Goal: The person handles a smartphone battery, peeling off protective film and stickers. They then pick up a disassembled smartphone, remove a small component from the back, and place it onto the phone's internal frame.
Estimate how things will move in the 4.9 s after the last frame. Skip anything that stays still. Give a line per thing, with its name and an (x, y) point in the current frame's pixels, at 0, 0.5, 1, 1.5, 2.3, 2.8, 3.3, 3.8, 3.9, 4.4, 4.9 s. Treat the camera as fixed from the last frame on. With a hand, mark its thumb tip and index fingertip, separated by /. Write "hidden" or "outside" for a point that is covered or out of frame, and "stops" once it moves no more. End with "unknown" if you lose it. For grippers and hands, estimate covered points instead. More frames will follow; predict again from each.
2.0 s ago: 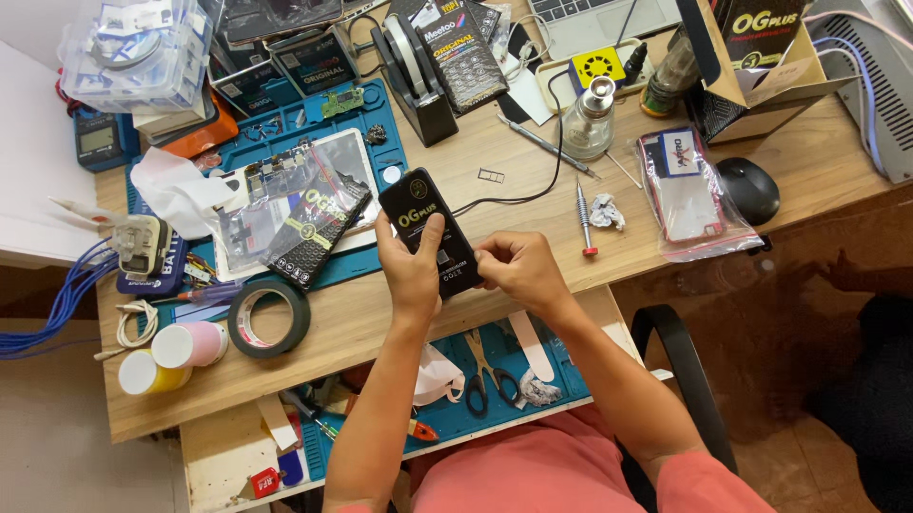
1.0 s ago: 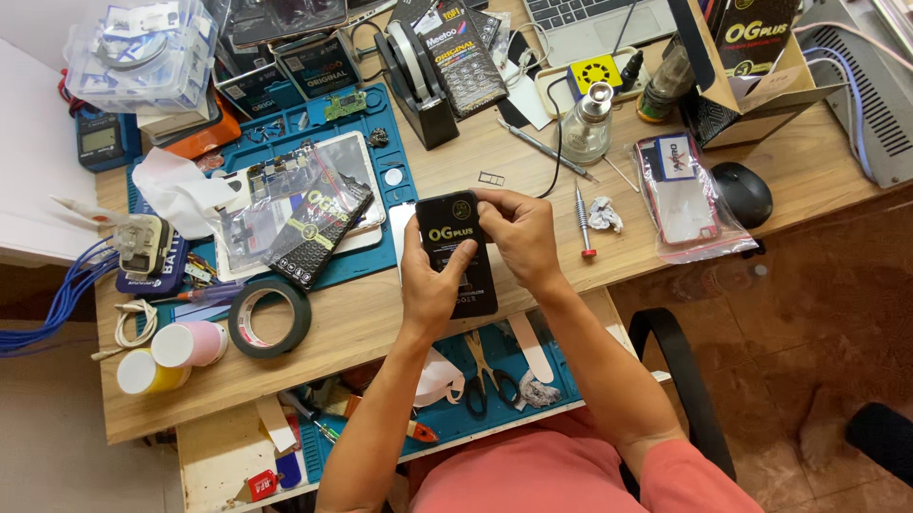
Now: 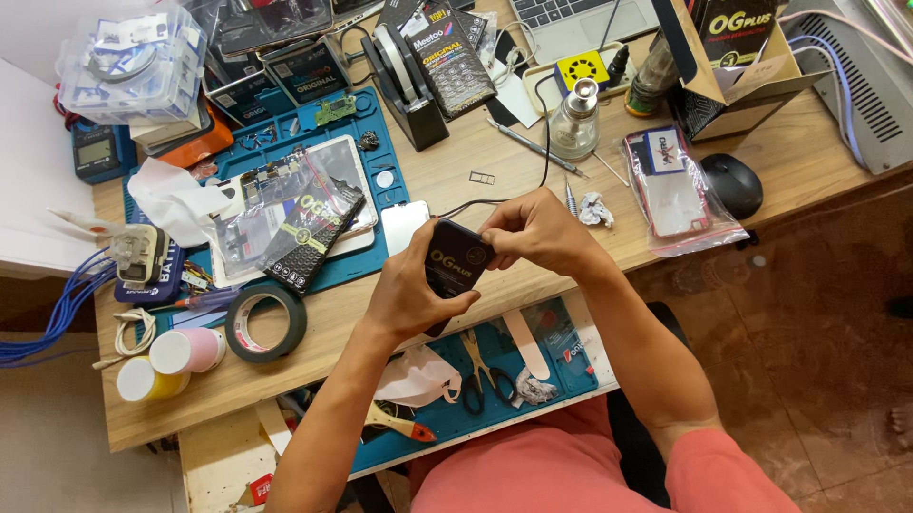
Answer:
smartphone with black OG Plus screen film: (452, 271) (469, 273) (458, 274) (444, 262) (448, 260) (441, 244) (453, 243) (457, 227) (458, 229) (469, 232) (512, 216)
left hand: (475, 294)/(442, 216) (477, 306)/(463, 230) (462, 311)/(459, 227) (476, 277)/(424, 195) (480, 277)/(423, 195) (466, 238)/(410, 185) (474, 235)/(422, 188) (472, 218)/(439, 189) (473, 218)/(439, 190) (479, 211)/(434, 188) (447, 208)/(439, 191)
right hand: (486, 242)/(478, 240) (477, 233)/(462, 228) (469, 221)/(460, 223) (476, 223)/(466, 200) (483, 219)/(470, 202) (468, 269)/(467, 224) (480, 268)/(465, 235) (506, 264)/(506, 220) (503, 256)/(488, 239) (487, 257)/(494, 268) (529, 237)/(521, 251)

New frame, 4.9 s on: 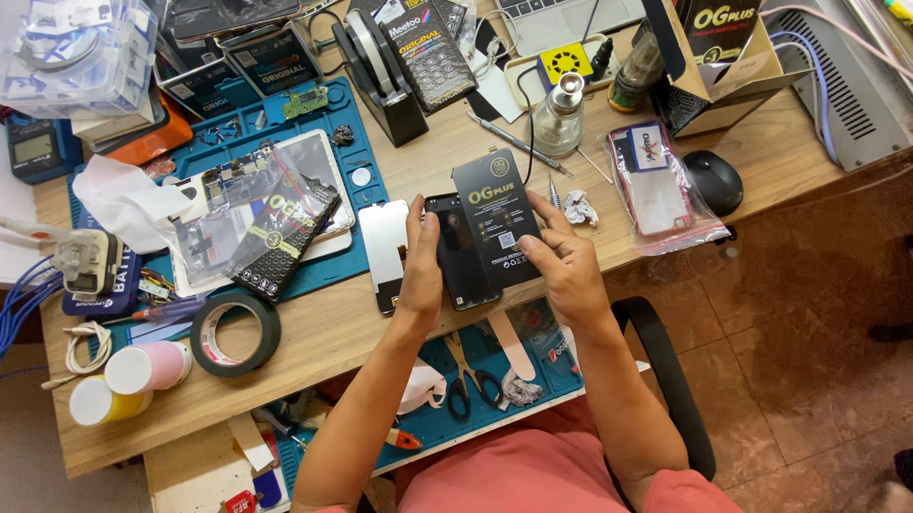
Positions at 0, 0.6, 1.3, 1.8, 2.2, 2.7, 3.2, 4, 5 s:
smartphone with black OG Plus screen film: (499, 219) (505, 210) (462, 123) (352, 217) (311, 211) (314, 218) (314, 218) (310, 180) (312, 181)
black phone back cover: (459, 254) (461, 253) (442, 259) (442, 259) (442, 259) (449, 270) (456, 274) (468, 274) (468, 274)
black charging cable: (531, 165) (531, 165) (531, 165) (531, 165) (511, 156) (513, 163) (510, 172) (471, 132) (457, 127)
left hand: (432, 214)/(422, 193) (437, 234)/(428, 209) (438, 284)/(419, 233) (338, 205)/(359, 169) (287, 200)/(310, 169) (292, 206)/(313, 178) (294, 204)/(313, 176) (284, 170)/(309, 144) (288, 168)/(308, 145)
right hand: (518, 242)/(509, 257) (527, 237)/(519, 249) (480, 148)/(470, 168) (381, 229)/(388, 246) (454, 199)/(451, 193) (458, 213)/(458, 213) (413, 219)/(415, 215) (362, 179)/(362, 176) (353, 173)/(352, 175)

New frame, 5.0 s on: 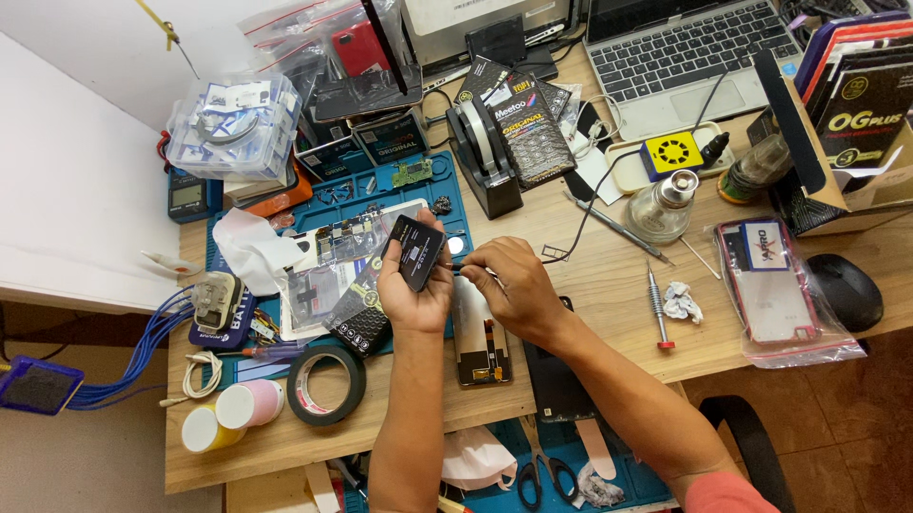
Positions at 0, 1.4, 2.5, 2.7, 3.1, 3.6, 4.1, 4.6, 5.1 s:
smartphone with black OG Plus screen film: (414, 252) (399, 251) (457, 245) (472, 248) (522, 200) (540, 130) (532, 136) stops
black charging cable: (576, 241) (600, 252) (621, 253) (621, 253) (619, 288) (599, 252) (600, 244) stops
left hand: (395, 240)/(414, 219) (385, 246)/(385, 213) (439, 233)/(467, 207) (459, 236)/(480, 208) (445, 233)/(474, 208) (437, 233)/(457, 210) stops
right hand: (464, 265)/(461, 266) (474, 275)/(477, 274) (481, 248)/(480, 199) (494, 247)/(489, 197) (544, 207)/(550, 155) (556, 134)/(571, 99) (542, 138)/(557, 107) (545, 139)/(564, 100) (551, 140)/(577, 90)

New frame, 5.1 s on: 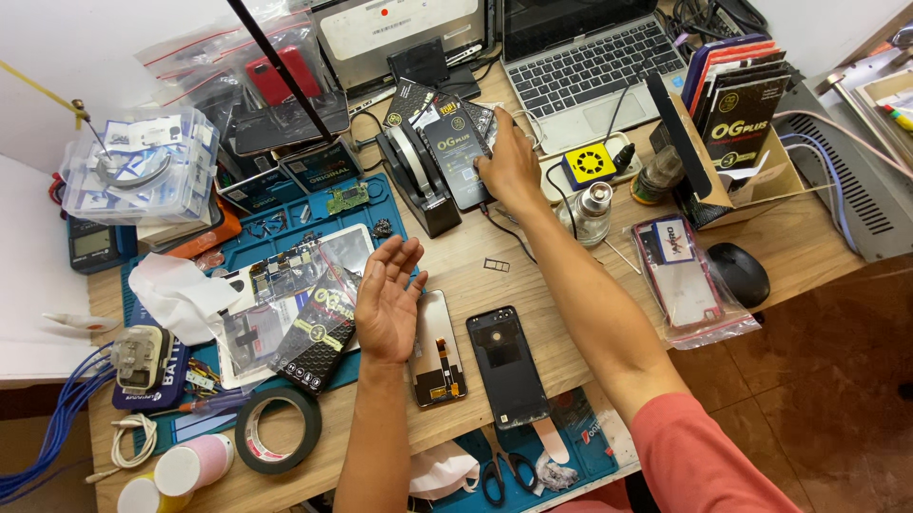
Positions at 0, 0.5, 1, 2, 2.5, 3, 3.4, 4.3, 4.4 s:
black phone back cover: (508, 366) (508, 366) (508, 366) (508, 366) (508, 366) (507, 366) (500, 351) (489, 312) (487, 305)
black charging cable: (531, 256) (565, 272) stops
left hand: (380, 267)/(397, 238) (375, 266)/(390, 238) (360, 270)/(374, 242) (372, 276)/(377, 250) (382, 281)/(383, 255) (402, 288)/(400, 263) (415, 293)/(413, 267) (437, 290)/(444, 272) (435, 288)/(440, 270)
right hand: (479, 162)/(498, 114) (491, 224)/(487, 216) (487, 271)/(483, 267) (477, 278)/(473, 275) (475, 286)/(471, 283) (511, 314)/(505, 305) (506, 301)/(506, 294) (489, 290)/(497, 254) (487, 331)/(503, 257)

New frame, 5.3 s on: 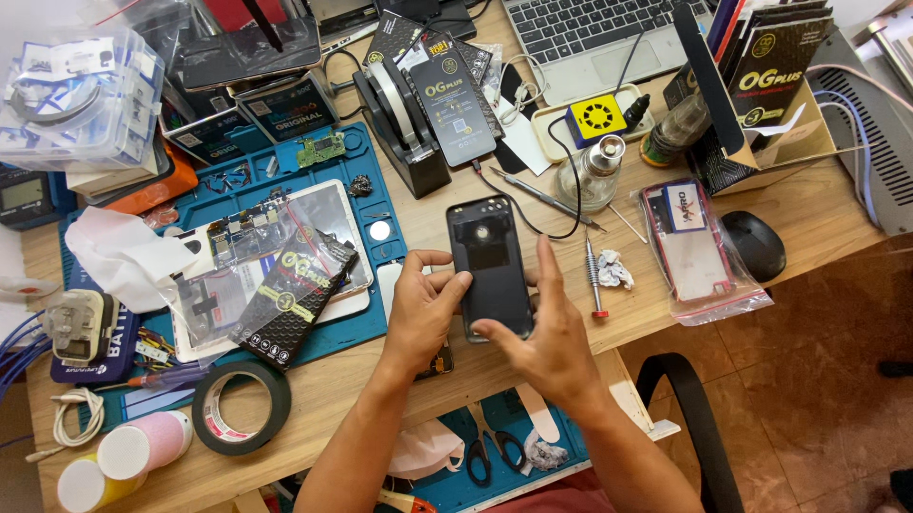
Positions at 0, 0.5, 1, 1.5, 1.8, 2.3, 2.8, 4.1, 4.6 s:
black phone back cover: (491, 269) (503, 300) (503, 300) (503, 298) (502, 296) (505, 301) (505, 304) (504, 316) (503, 315)
left hand: (466, 276)/(455, 258) (471, 284)/(476, 262) (465, 284)/(476, 257) (466, 284)/(472, 263) (468, 288)/(472, 267) (471, 293)/(476, 273) (468, 292)/(475, 276) (476, 294)/(499, 264) (479, 294)/(499, 265)
right hand: (479, 322)/(546, 234) (526, 307)/(550, 246) (523, 306)/(545, 245) (527, 303)/(549, 243) (526, 302)/(550, 243) (527, 305)/(563, 241) (536, 306)/(583, 235) (495, 272)/(509, 264) (501, 269)/(510, 267)

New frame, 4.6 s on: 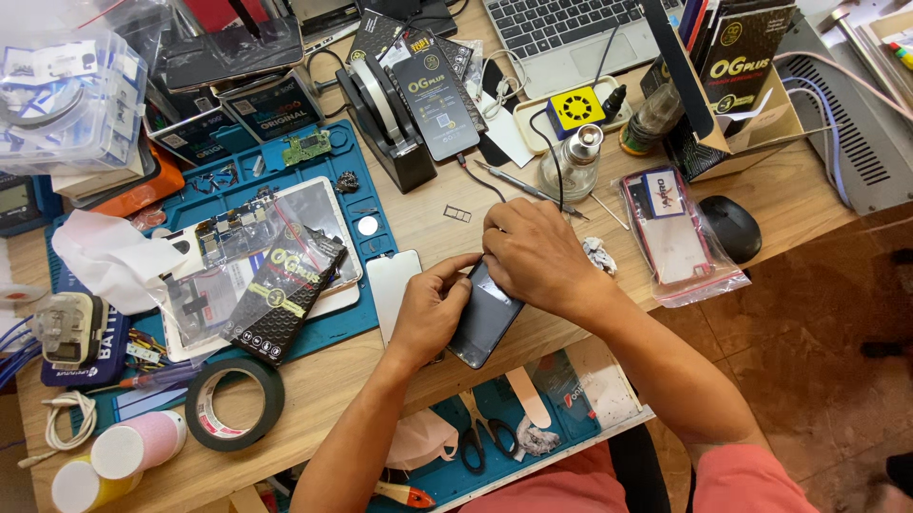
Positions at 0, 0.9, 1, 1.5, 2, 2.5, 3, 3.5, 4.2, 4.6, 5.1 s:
black phone back cover: (491, 301) (494, 300) (494, 299) (496, 297) (513, 299) (504, 306) stops
tiny phone component: hidden hidden hidden (521, 246) (542, 254) (516, 266) (493, 280) (482, 294) (470, 299) (473, 307) (482, 309)
left hand: (466, 281)/(485, 252) (462, 282)/(481, 254) (463, 282)/(480, 255) (461, 286)/(467, 256) (483, 287)/(495, 275) (521, 286)/(518, 267) (492, 287)/(500, 278) (475, 300)/(480, 290) (462, 305)/(467, 298) (467, 306)/(474, 305) (475, 307)/(483, 306)
right hand: (487, 256)/(496, 254) (486, 255)/(493, 251) (488, 257)/(497, 252) (519, 249)/(527, 254) (544, 256)/(547, 263) (530, 267)/(529, 277) (498, 280)/(492, 288) (486, 303)/(485, 295) (476, 306)/(476, 303) (474, 315)/(486, 313) (485, 318)/(489, 310)

